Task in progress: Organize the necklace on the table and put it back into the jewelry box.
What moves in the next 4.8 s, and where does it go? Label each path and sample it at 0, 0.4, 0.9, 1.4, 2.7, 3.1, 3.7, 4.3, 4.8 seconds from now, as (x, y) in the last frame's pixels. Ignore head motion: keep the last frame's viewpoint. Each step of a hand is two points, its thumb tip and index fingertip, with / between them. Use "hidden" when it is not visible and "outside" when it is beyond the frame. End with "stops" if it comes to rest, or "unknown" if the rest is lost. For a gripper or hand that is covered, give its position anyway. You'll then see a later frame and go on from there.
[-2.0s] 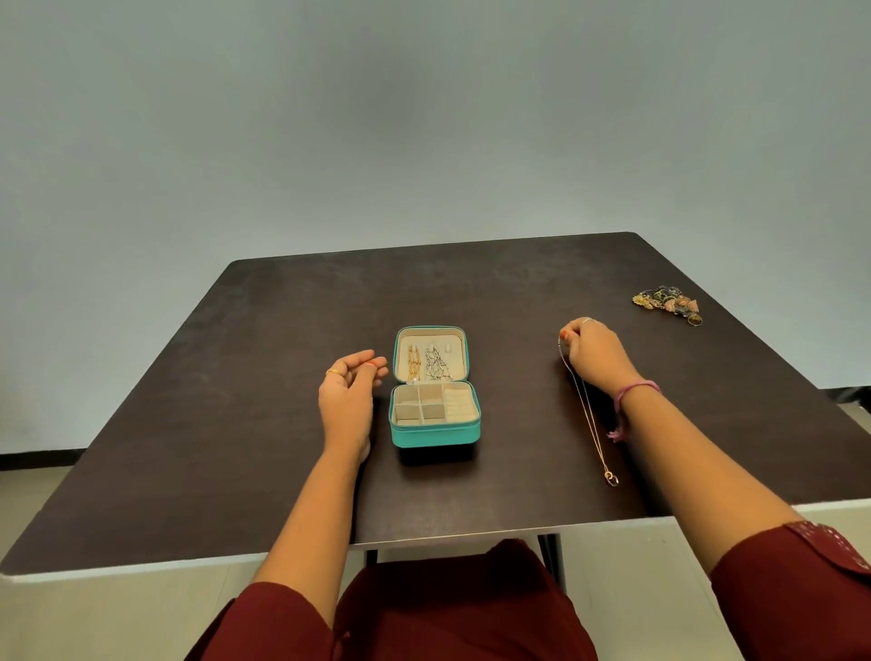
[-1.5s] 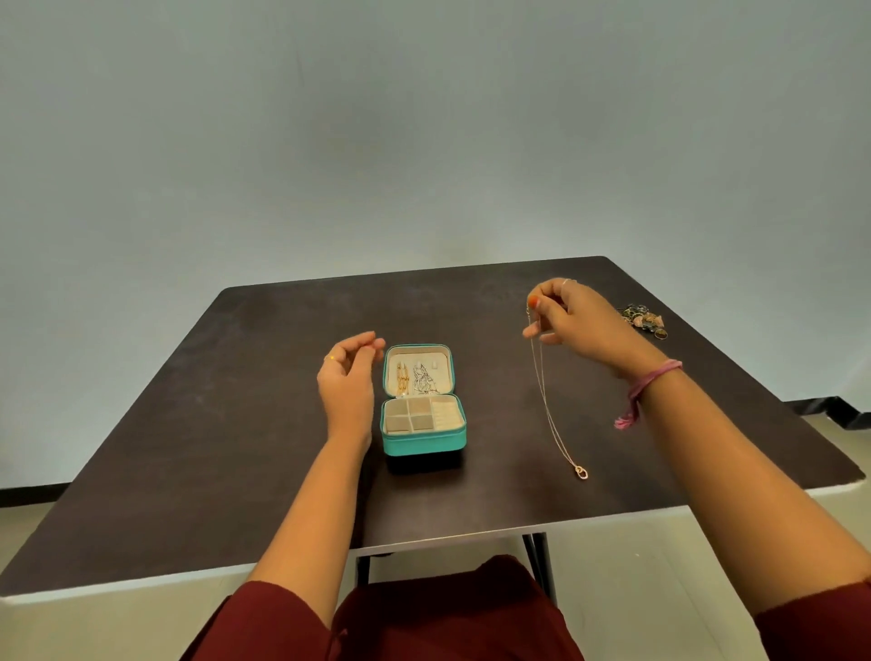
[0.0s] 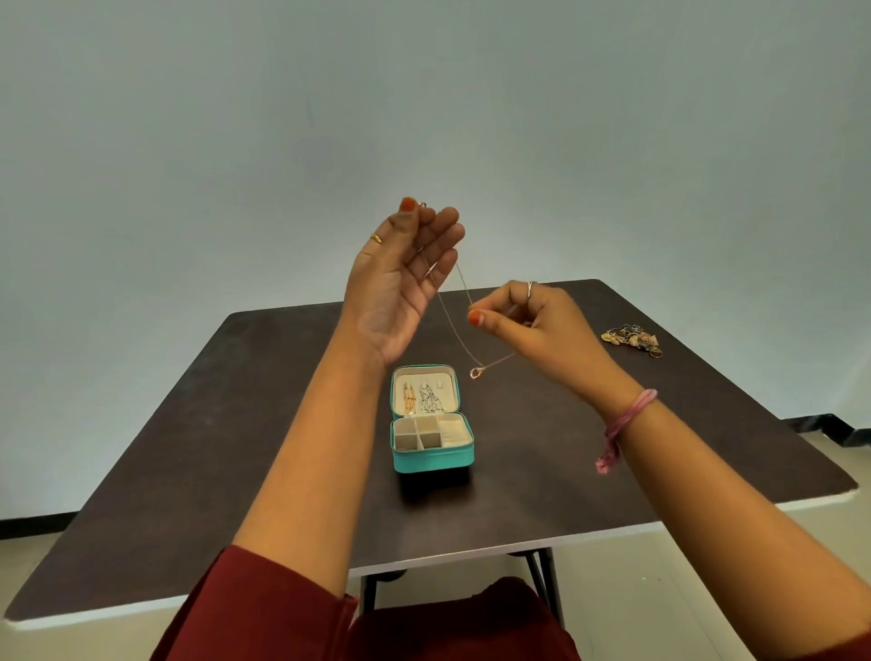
thin rose-gold pendant necklace: (460, 316) (493, 375) (535, 346) (510, 340) (491, 358) (500, 349) (505, 346) (499, 348) (497, 347)
left hand: (412, 209)/(432, 213) (470, 257)/(489, 256) (484, 279)/(509, 289) (469, 261)/(508, 282) (497, 323)/(518, 328) (499, 326)/(517, 324) (496, 326)/(515, 323) (492, 321)/(512, 350) (486, 320)/(515, 361)
right hand: (470, 315)/(470, 313) (460, 315)/(453, 318) (488, 256)/(491, 284) (517, 271)/(513, 289) (500, 328)/(495, 322) (513, 312)/(504, 309) (527, 324)/(504, 308) (508, 313)/(491, 302) (503, 315)/(484, 304)

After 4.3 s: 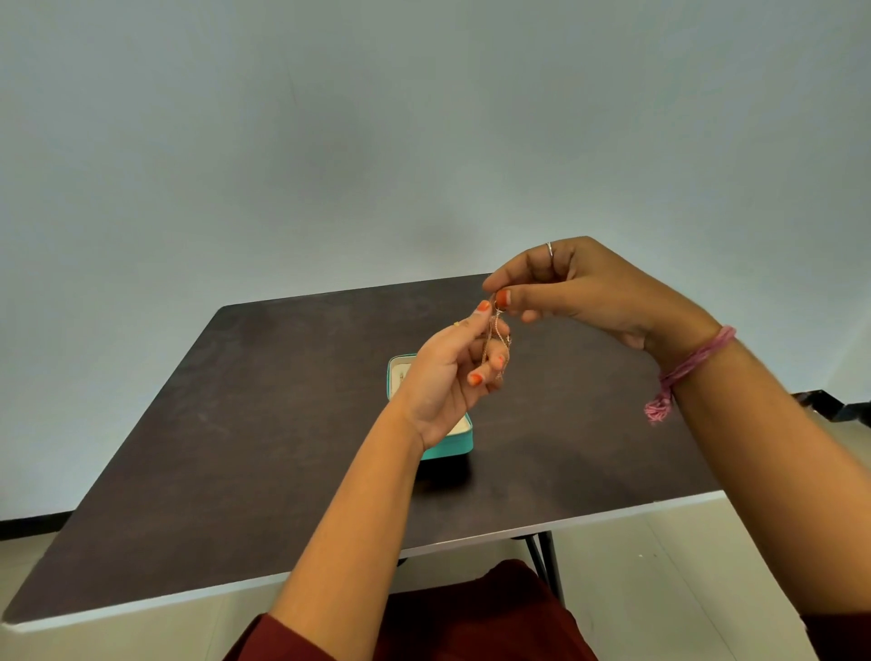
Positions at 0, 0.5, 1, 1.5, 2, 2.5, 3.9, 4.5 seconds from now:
thin rose-gold pendant necklace: (495, 334) (493, 332) (479, 333) (466, 350) (471, 370) (477, 397) (476, 363) (472, 317)
left hand: (487, 307)/(509, 335) (482, 305)/(512, 347) (451, 296)/(508, 310) (468, 324)/(453, 371) (475, 333)/(453, 391) (487, 398)/(468, 406) (494, 314)/(482, 341) (450, 271)/(460, 290)
right hand: (503, 297)/(486, 287) (499, 300)/(479, 289) (503, 303)/(482, 316) (476, 347)/(460, 337) (468, 384)/(453, 332) (484, 393)/(458, 358) (479, 342)/(472, 338) (490, 318)/(483, 312)

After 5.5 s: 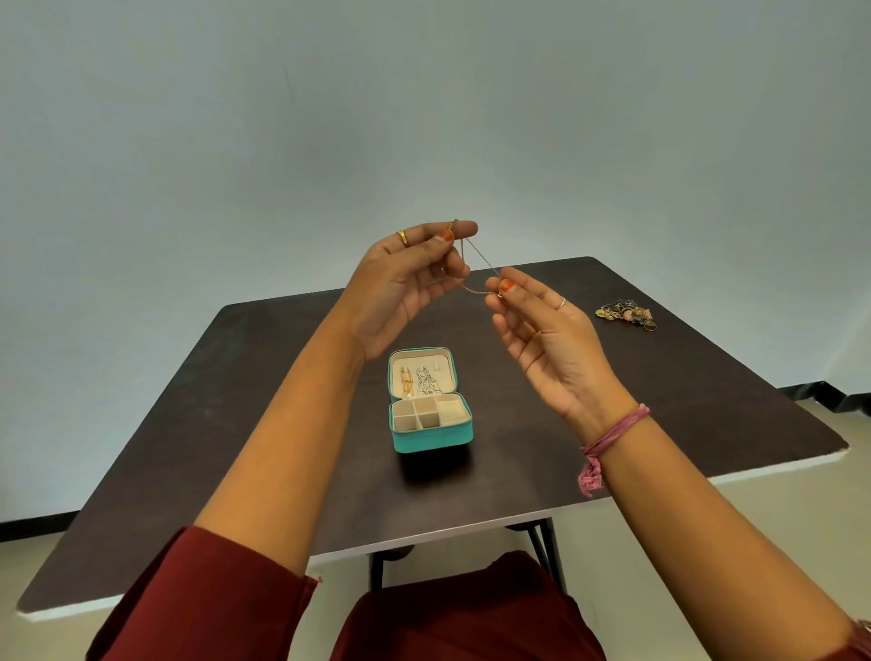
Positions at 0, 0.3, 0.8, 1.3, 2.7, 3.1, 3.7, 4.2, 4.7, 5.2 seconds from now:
thin rose-gold pendant necklace: (472, 266) (468, 271) (463, 278) (456, 296) (435, 305) (443, 294) (449, 305) (442, 321) (443, 333) (444, 342)
left hand: (448, 242)/(474, 227) (451, 242)/(473, 219) (455, 238)/(481, 225) (442, 228)/(470, 233) (402, 270)/(429, 250) (427, 263)/(432, 238) (448, 290)/(464, 257) (450, 280)/(473, 267) (470, 317)/(475, 307) (455, 337)/(472, 358)
right hand: (502, 289)/(498, 271) (495, 300)/(484, 282) (479, 310)/(464, 296) (483, 326)/(470, 311) (469, 340)/(457, 329) (471, 336)/(458, 317) (460, 349)/(444, 332) (472, 315)/(450, 292) (457, 292)/(430, 276) (453, 321)/(458, 333)

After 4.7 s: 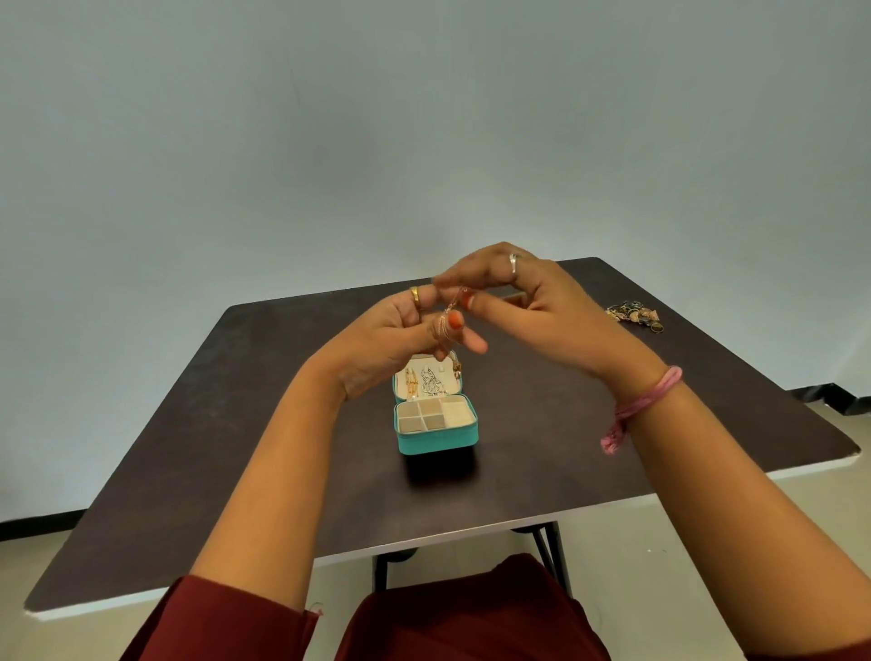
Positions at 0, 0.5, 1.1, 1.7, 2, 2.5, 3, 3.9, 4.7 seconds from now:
thin rose-gold pendant necklace: (449, 334) (450, 343) (440, 322) (437, 312) (436, 304) (440, 315) (450, 362) (451, 376) (449, 376)
left hand: (476, 317)/(481, 307) (461, 337)/(478, 359) (432, 329)/(445, 346) (444, 338)/(447, 327) (439, 318)/(444, 322) (372, 339)/(377, 338) (398, 372)/(387, 371) (398, 386)/(387, 372) (397, 388)/(386, 373)
right hand: (463, 292)/(436, 276) (459, 321)/(464, 334) (475, 312)/(447, 304) (439, 287)/(427, 278) (435, 270)/(421, 264) (447, 292)/(432, 285) (451, 342)/(443, 334) (445, 348)/(441, 339) (444, 353)/(441, 329)

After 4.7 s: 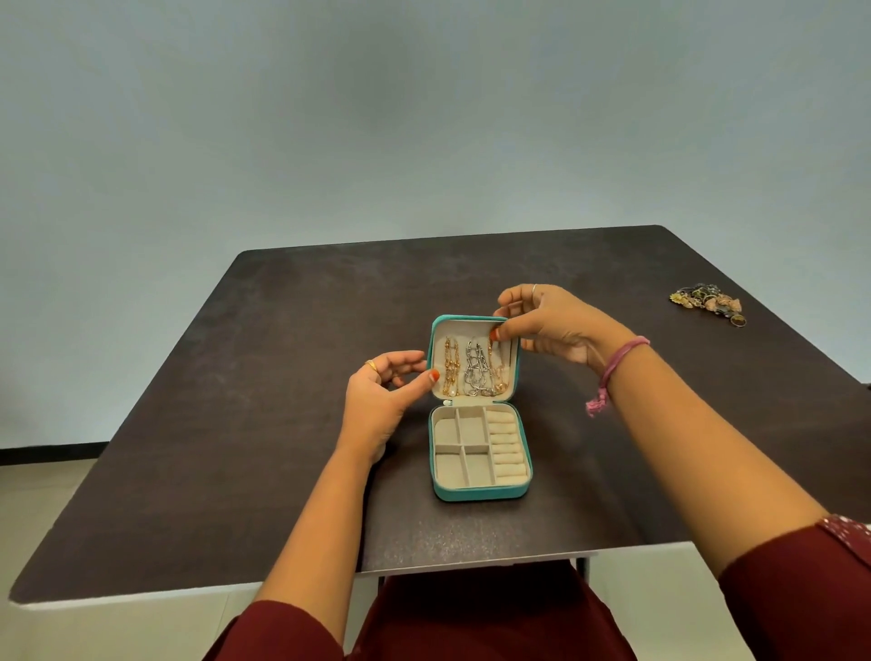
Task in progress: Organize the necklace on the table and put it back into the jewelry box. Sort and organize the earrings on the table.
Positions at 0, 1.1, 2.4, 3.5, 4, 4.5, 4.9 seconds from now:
pile of earrings and rings: (708, 301) (708, 301) (708, 301) (664, 322) (633, 390) (633, 400) (633, 400)
left hand: (435, 375)/(423, 356) (430, 369)/(421, 357) (650, 360)/(613, 326) (657, 357)/(626, 320) (656, 411)/(625, 364) (661, 424)/(611, 371) (670, 433)/(624, 372)
right hand: (495, 339)/(493, 309) (516, 356)/(524, 333) (726, 359)/(777, 321) (662, 325)/(656, 308) (643, 399)/(627, 368) (724, 436)/(722, 401) (736, 428)/(724, 406)

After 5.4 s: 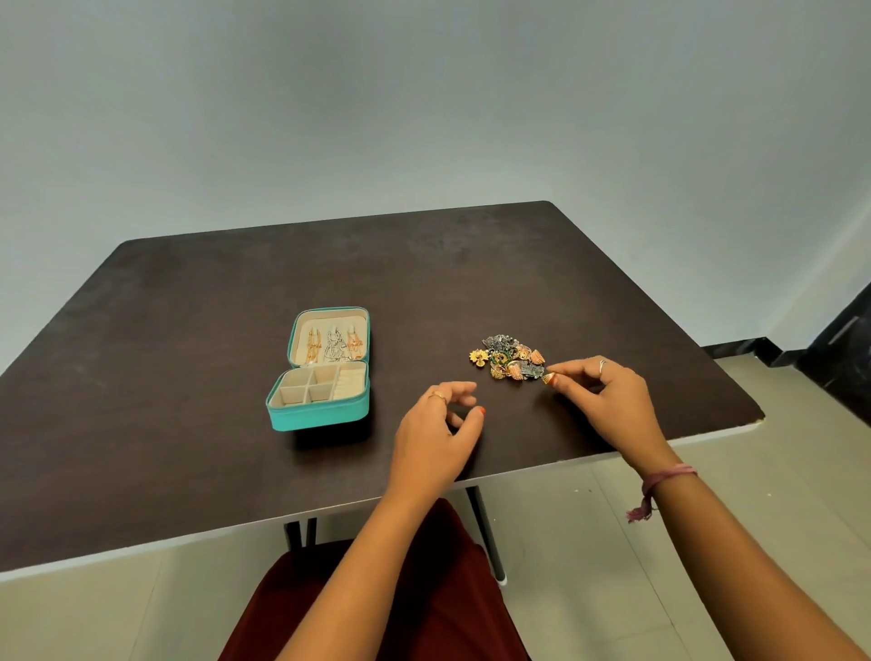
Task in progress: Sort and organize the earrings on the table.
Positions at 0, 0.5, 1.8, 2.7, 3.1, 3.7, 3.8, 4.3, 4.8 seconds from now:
gold ring with pointed crest: (548, 377) (479, 391) (408, 342) stops
gold band ring: hidden hidden hidden hidden (507, 356) (479, 350) (456, 350) (407, 361) (405, 361)
left hand: (480, 407)/(480, 383) (476, 400)/(479, 391) (436, 421)/(440, 417) (500, 372)/(492, 341) (498, 372)/(489, 337) (497, 387)/(487, 385) (486, 391)/(477, 409) (466, 413)/(454, 435) (468, 411)/(459, 436)
right hand: (553, 378)/(547, 369) (492, 406)/(480, 390) (422, 331)/(416, 327) (522, 357)/(511, 351) (516, 355)/(509, 352) (487, 341)/(480, 346) (466, 339)/(458, 346) (415, 347)/(416, 357) (501, 342)/(496, 336)

